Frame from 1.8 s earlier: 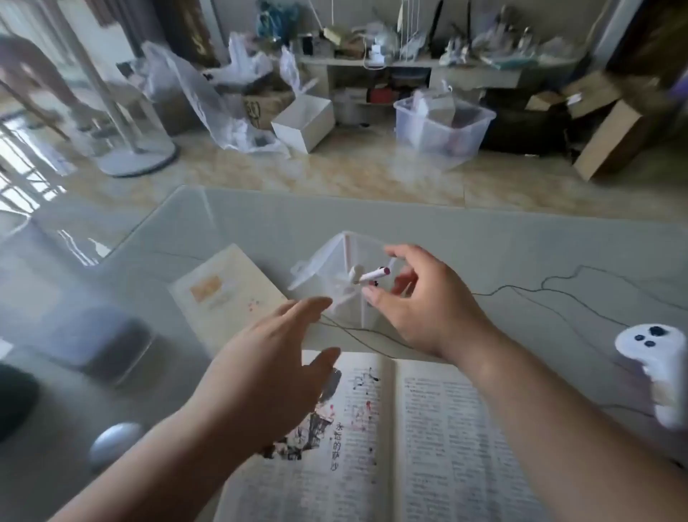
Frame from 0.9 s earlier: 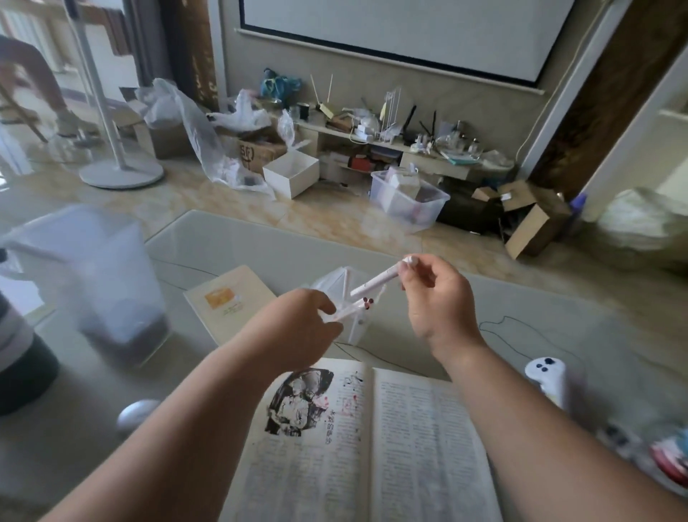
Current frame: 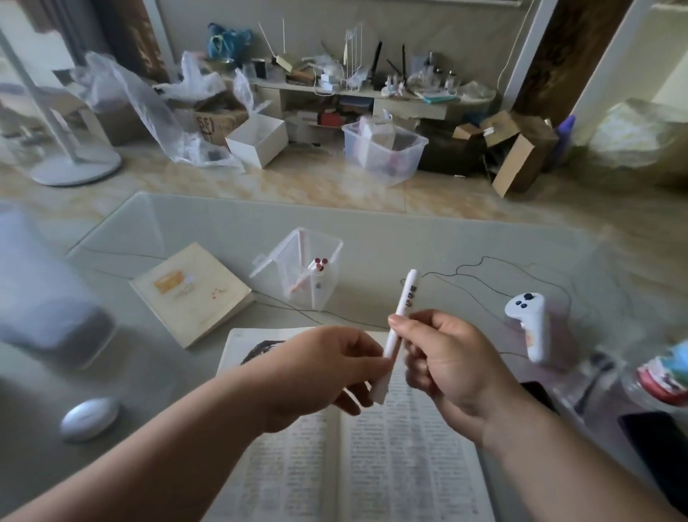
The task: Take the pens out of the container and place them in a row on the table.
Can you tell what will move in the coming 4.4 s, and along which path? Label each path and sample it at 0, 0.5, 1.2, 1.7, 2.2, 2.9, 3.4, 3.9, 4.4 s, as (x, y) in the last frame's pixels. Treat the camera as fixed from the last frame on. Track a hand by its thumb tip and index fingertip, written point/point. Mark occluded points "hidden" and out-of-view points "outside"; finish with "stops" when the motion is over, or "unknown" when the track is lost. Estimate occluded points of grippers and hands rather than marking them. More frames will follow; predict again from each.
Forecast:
clear plastic container with hinged lid: (308, 269) (308, 269) (379, 292) (392, 292) (346, 277) (345, 271) (317, 247) (348, 270) (361, 278)
white marker with black lettering: (394, 336) (386, 344) (382, 394) stops
bunch of white pens with colored bands: (312, 274) (312, 274) (388, 312) (404, 324) (398, 296) (383, 315) stops
white pen with black cap: hidden hidden hidden hidden (346, 294) (354, 261) (341, 257) (358, 282) (364, 288)
left hand: (391, 364)/(387, 376) (332, 299)/(275, 279) (349, 322)/(360, 279) (352, 323)/(385, 278) (318, 301)/(328, 250) (330, 299)/(329, 245) (318, 278)/(289, 230) (325, 299)/(326, 245) (334, 304)/(346, 251)
right hand: (389, 320)/(399, 334) (383, 335)/(389, 346) (418, 268)/(397, 281) (400, 304)/(392, 316) (414, 283)/(421, 308) (395, 287)/(406, 307) (392, 300)/(406, 316) (394, 295)/(391, 302) (385, 292)/(387, 295)

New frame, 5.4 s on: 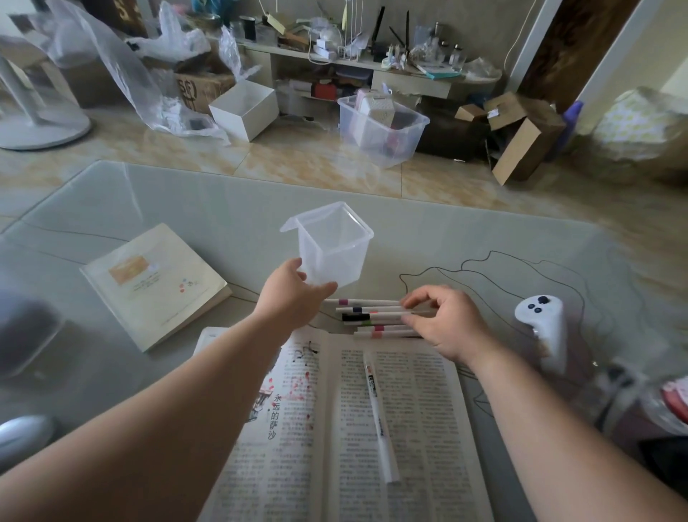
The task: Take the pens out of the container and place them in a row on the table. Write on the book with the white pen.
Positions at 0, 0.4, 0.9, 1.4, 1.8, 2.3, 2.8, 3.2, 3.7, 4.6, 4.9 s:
white marker with black lettering: (381, 417) (381, 417) (442, 387) (418, 359) (470, 334) (453, 350) (439, 362) (455, 358) (447, 354) (429, 373) (443, 367)
white pen with light pink band: (386, 335) (386, 335) (386, 335) (386, 335) (386, 335) (386, 335) (386, 335) (386, 335) (404, 367) (409, 350) (409, 350)
left hand: (333, 280)/(297, 255) (318, 301)/(319, 298) (416, 442)/(411, 475) (413, 385)/(400, 407) (342, 408)/(330, 329) (354, 469)/(329, 353) (366, 486)/(339, 352) (371, 495)/(343, 357) (374, 494)/(346, 358) (377, 493)/(355, 361) (376, 493)/(354, 361)
right hand: (404, 315)/(405, 309) (371, 411)/(398, 409) (421, 439)/(431, 439) (394, 359)/(411, 393) (453, 331)/(465, 344) (416, 355)/(420, 359) (403, 368)/(404, 375) (426, 352)/(416, 366) (436, 337)/(404, 366) (389, 384)/(397, 387) (400, 378)/(415, 384)

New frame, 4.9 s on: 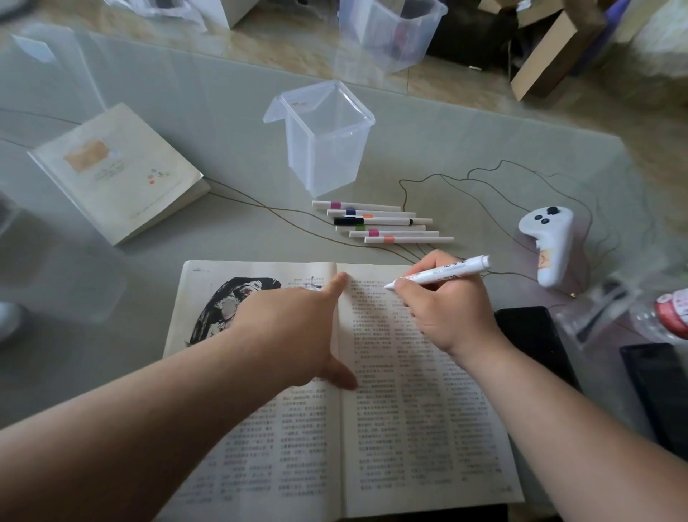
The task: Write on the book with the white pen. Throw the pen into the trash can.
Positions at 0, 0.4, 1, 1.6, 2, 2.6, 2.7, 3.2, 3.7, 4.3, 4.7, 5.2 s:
white marker with black lettering: (439, 274) (428, 284) (435, 281) (431, 280) (433, 280) (451, 253) (449, 255) (432, 259) (398, 271) (382, 280) (409, 258) outside
left hand: (362, 382)/(346, 263) (365, 381)/(345, 263) (364, 382)/(346, 263) (363, 383)/(345, 262) (362, 382)/(345, 260) (361, 318)/(391, 231) (364, 322)/(399, 235) (384, 289)/(376, 274) (359, 214)/(353, 255) (351, 213)/(337, 262) (357, 236)/(349, 261) outside
right hand: (393, 281)/(409, 287) (393, 291)/(395, 302) (403, 288)/(410, 301) (399, 287)/(401, 296) (402, 291)/(403, 297) (406, 265)/(411, 270) (404, 265)/(408, 271) (392, 274)/(389, 266) (419, 274)/(424, 275) (392, 281)/(428, 281) (410, 249)/(411, 258) outside

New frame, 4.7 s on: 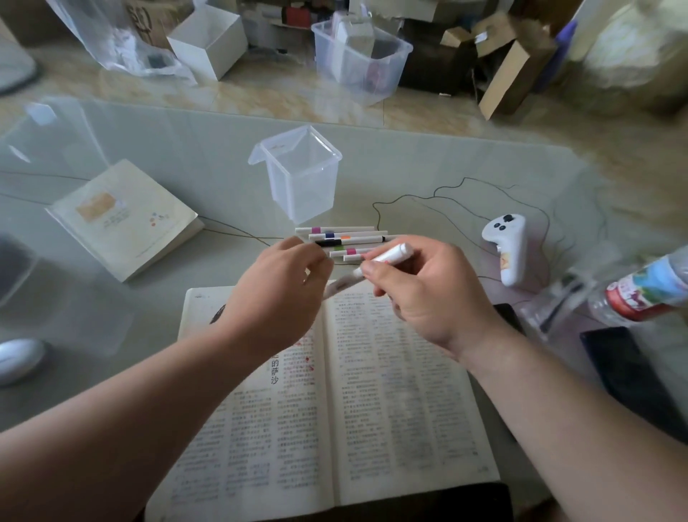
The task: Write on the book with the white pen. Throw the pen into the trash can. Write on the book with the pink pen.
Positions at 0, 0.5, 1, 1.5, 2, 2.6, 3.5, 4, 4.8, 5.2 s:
white marker with black lettering: (368, 269) outside hidden hidden hidden hidden hidden hidden hidden hidden
white pen with pink band: (357, 251) (357, 251) (357, 251) (357, 251) (357, 251) (357, 251) (336, 250) (402, 274) (412, 251) (403, 243)
left hand: (325, 255)/(322, 277) outside unknown
right hand: (367, 262)/(369, 269) outside unknown

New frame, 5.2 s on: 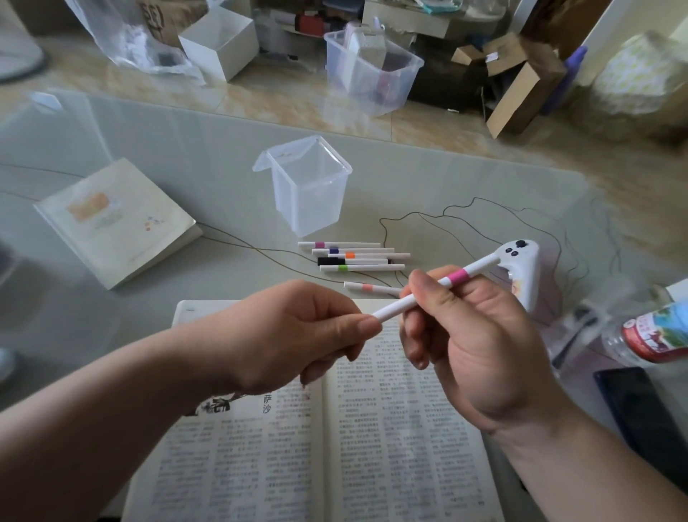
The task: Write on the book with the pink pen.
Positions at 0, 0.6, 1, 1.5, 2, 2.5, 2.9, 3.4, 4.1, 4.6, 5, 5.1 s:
white pen with pink band: (435, 287) (382, 318) (402, 306) (499, 242) (411, 302) (384, 306) (382, 310) (384, 317) (394, 316) (392, 314) (392, 314) (385, 318)
left hand: (393, 324)/(344, 367) (348, 295)/(352, 302) (378, 346)/(362, 369) (351, 345)/(334, 377) (338, 319)/(328, 327) (333, 358)/(326, 363) (333, 363)/(327, 367) (335, 364)/(330, 366) (337, 364)/(336, 366) stops
right hand: (414, 278)/(406, 305) (397, 354)/(373, 304) (378, 303)/(371, 334) (484, 222)/(475, 251) (381, 306)/(390, 309) (360, 311)/(365, 317) (359, 313)/(370, 322) (356, 325)/(371, 334) (371, 325)/(383, 335) (367, 320)/(378, 330) (363, 322)/(376, 329) (359, 326)/(372, 334)

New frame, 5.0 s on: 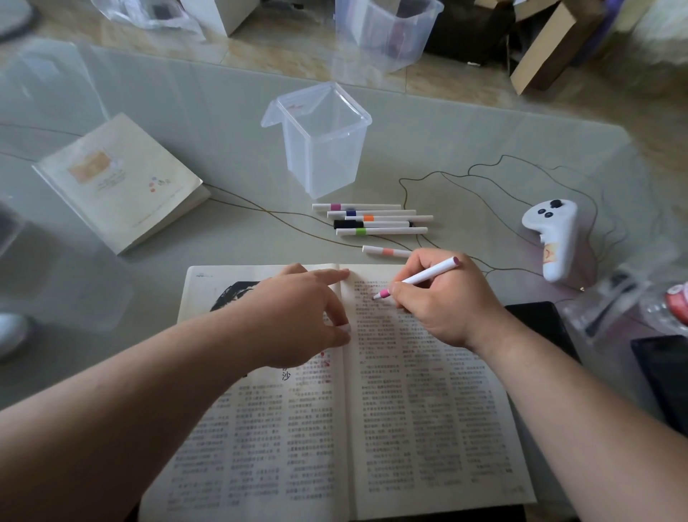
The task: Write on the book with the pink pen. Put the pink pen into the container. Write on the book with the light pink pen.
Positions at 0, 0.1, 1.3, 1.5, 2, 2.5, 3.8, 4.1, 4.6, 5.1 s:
white pen with pink band: (417, 279) (410, 283) (449, 255) (447, 261) (447, 254) (403, 252) (331, 153) stops
white pen with light pink band: (390, 252) (390, 252) (390, 252) (390, 252) (390, 252) (390, 252) (389, 251) (385, 273) (457, 263) (456, 230)
left hand: (360, 330)/(357, 332) (361, 330)/(358, 333) (375, 295)/(375, 292) (380, 298)/(378, 302) (392, 283)/(367, 315) (376, 282)/(362, 296) (320, 216)/(296, 243) (370, 241)/(372, 234) (401, 287)/(389, 294) (385, 255)/(356, 288)
right hand: (386, 287)/(400, 295) (381, 292)/(396, 300) (414, 264)/(420, 271) (412, 269)/(418, 276) (406, 259)/(415, 273) (390, 240)/(395, 244) (415, 255)/(404, 257) (389, 278)/(407, 295) (462, 266)/(440, 260) (437, 218)/(421, 240)

